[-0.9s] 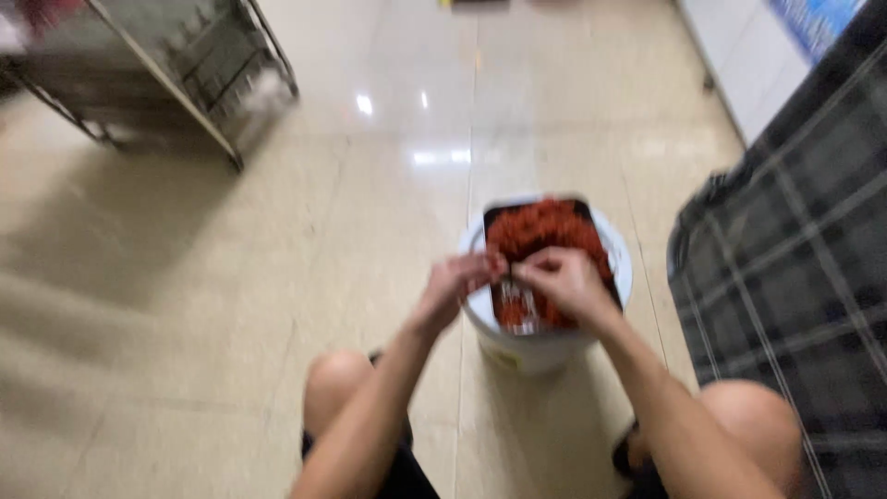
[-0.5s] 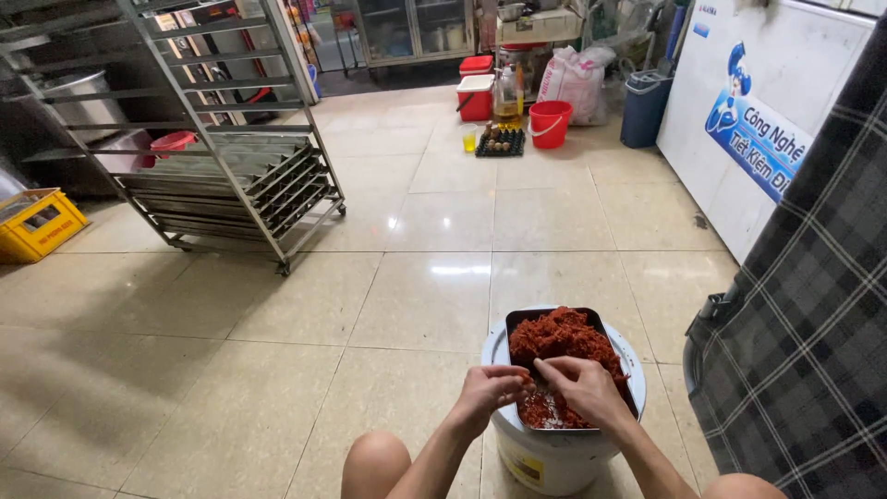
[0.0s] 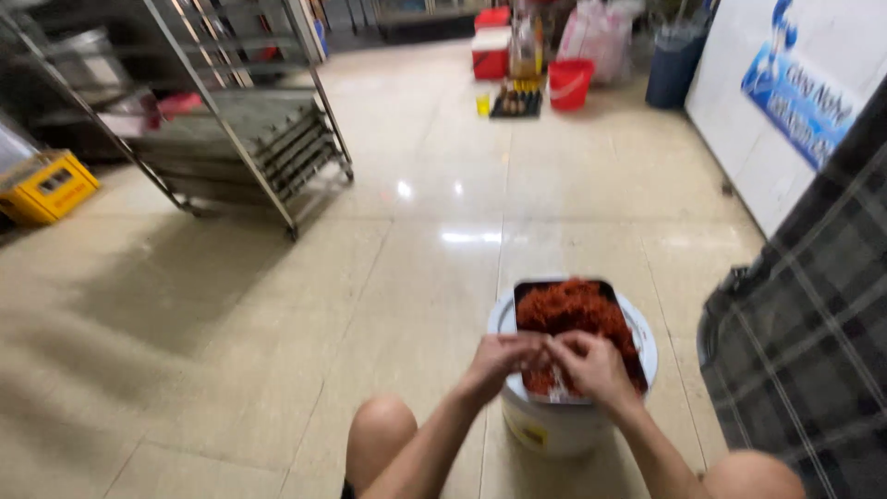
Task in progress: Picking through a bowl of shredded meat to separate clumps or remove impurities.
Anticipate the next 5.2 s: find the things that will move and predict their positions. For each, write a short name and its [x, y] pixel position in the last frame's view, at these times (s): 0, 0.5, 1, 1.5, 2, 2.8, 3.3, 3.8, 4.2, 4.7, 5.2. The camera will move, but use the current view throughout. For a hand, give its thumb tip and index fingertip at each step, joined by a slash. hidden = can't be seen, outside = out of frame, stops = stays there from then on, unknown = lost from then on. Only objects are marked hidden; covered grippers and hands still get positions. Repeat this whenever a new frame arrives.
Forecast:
small clump of red shredded meat: [546, 341] [529, 225] [526, 216] [516, 214] [518, 218] [525, 216] [519, 217] [522, 220] [524, 222] [524, 243] hidden
left hand: [533, 344]/[542, 345] [520, 236]/[528, 225] [512, 224]/[525, 223] [501, 216]/[511, 214] [499, 213]/[507, 215] [512, 220]/[521, 218] [507, 218]/[516, 217] [513, 222]/[525, 226] [510, 224]/[519, 223] [511, 239]/[518, 244] [492, 200]/[522, 219]
right hand: [551, 342]/[555, 344] [537, 225]/[533, 227] [532, 214]/[526, 219] [538, 212]/[531, 217] [535, 213]/[530, 222] [537, 211]/[529, 209] [539, 212]/[532, 210] [531, 214]/[526, 219] [536, 208]/[533, 214] [537, 240]/[535, 234] [517, 246]/[521, 240]

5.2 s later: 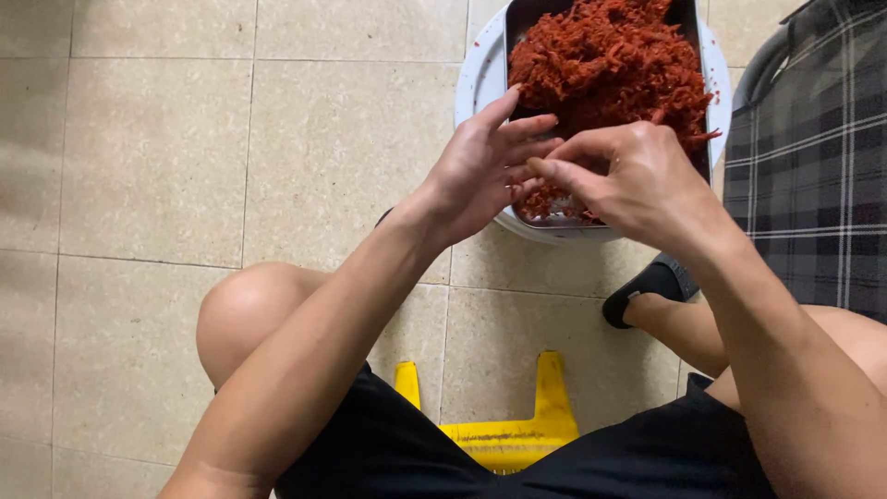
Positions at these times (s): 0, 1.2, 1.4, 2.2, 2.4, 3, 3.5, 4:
small clump of red shredded meat: hidden hidden [537, 175] [560, 122] [560, 118] [553, 119] [596, 184] [603, 222]
left hand: [512, 93]/[551, 121] [529, 158]/[520, 158] [534, 167]/[546, 137] [545, 125]/[566, 118] [543, 124]/[558, 111] [548, 122]/[558, 111] [585, 194]/[590, 190] [597, 229]/[602, 223]
right hand: [545, 171]/[550, 159] [550, 174]/[547, 157] [566, 149]/[547, 122] [577, 122]/[569, 68] [580, 108]/[570, 94] [562, 108]/[555, 109] [607, 169]/[601, 180] [615, 210]/[603, 225]

